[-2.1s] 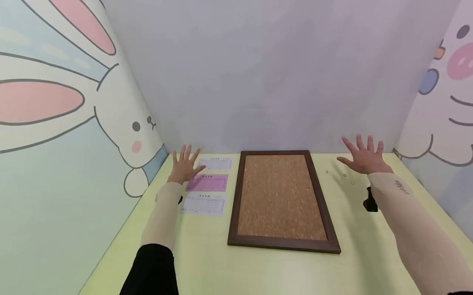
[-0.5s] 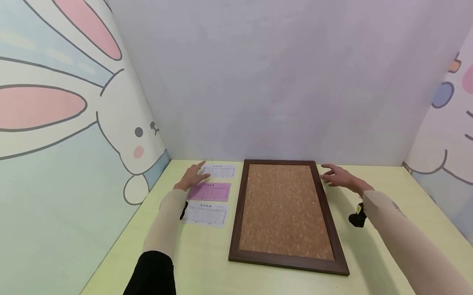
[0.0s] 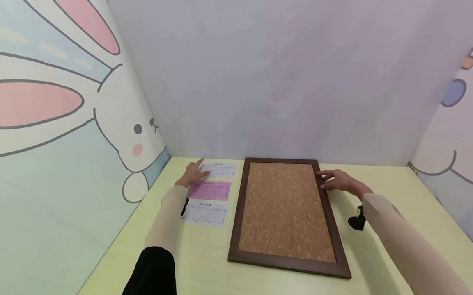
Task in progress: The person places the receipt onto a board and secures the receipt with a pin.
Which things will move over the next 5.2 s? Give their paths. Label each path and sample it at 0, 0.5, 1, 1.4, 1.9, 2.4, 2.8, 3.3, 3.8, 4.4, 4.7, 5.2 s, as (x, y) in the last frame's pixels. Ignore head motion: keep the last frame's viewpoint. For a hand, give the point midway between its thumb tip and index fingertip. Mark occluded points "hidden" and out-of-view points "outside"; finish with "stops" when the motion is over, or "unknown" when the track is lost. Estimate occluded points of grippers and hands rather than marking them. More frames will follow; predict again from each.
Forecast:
white paper receipt: (217, 170) (217, 170) (217, 170) (219, 168) (218, 171) (216, 170) (211, 174) (212, 161) (223, 157) (244, 156) (254, 157) (263, 160)
left hand: (204, 166) (205, 167) (205, 169) (206, 170) (203, 168) (198, 166) (192, 170) (193, 162) (204, 159) (225, 158) (234, 158) (243, 161)
right hand: (323, 181) (323, 182) (323, 182) (324, 182) (325, 182) (326, 178) (323, 178) (321, 175) (317, 173) (305, 168) (300, 165) (290, 164)

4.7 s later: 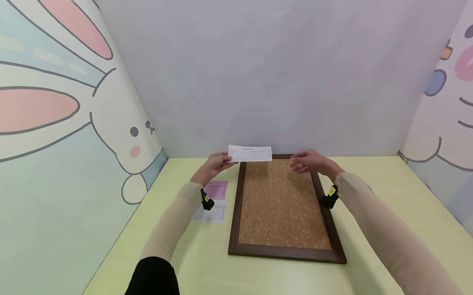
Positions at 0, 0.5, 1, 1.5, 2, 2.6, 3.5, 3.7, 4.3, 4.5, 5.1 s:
white paper receipt: (250, 153) (259, 157) (264, 159) (267, 161) (269, 162) (270, 166) (271, 170) stops
left hand: (231, 155) (240, 158) (245, 160) (249, 163) (250, 165) (250, 166) (253, 171) (253, 172) stops
right hand: (294, 159) (285, 159) (285, 161) (288, 162) (291, 164) (290, 166) (293, 171) (293, 172) (292, 175) (293, 175) (306, 172)

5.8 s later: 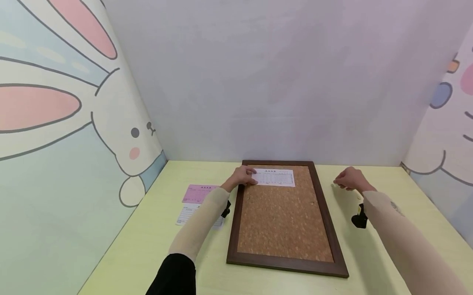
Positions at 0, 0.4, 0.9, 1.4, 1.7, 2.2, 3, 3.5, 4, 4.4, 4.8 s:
small metal thumbtack: (332, 185) (331, 185) (331, 184) (307, 177) hidden hidden hidden hidden (294, 170) (289, 170) (288, 171)

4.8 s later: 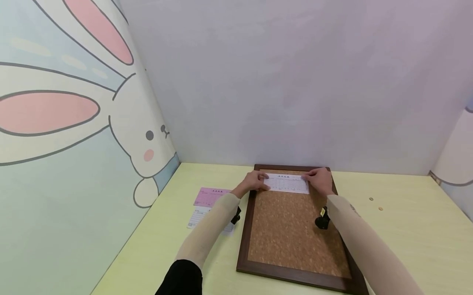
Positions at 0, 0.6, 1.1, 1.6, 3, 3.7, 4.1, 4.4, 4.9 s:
left hand: (270, 185) (270, 185) (270, 184) (270, 184) (270, 184) (268, 184) (258, 183) stops
right hand: (308, 178) (307, 179) (307, 179) (308, 179) (328, 190) (333, 195) stops

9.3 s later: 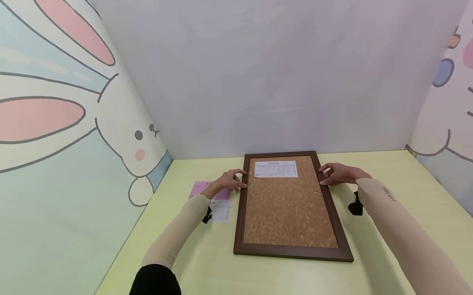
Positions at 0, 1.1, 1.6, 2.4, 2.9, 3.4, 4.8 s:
pink paper receipt: (201, 188) (201, 188) (201, 188) (214, 184) (214, 186) (212, 181) (254, 174)
left hand: (247, 181) (241, 182) (203, 182) (196, 190) (195, 186) (192, 177) (232, 172)
right hand: (324, 179) (353, 169) (333, 181) (326, 183) (327, 183) (335, 176) (291, 175)

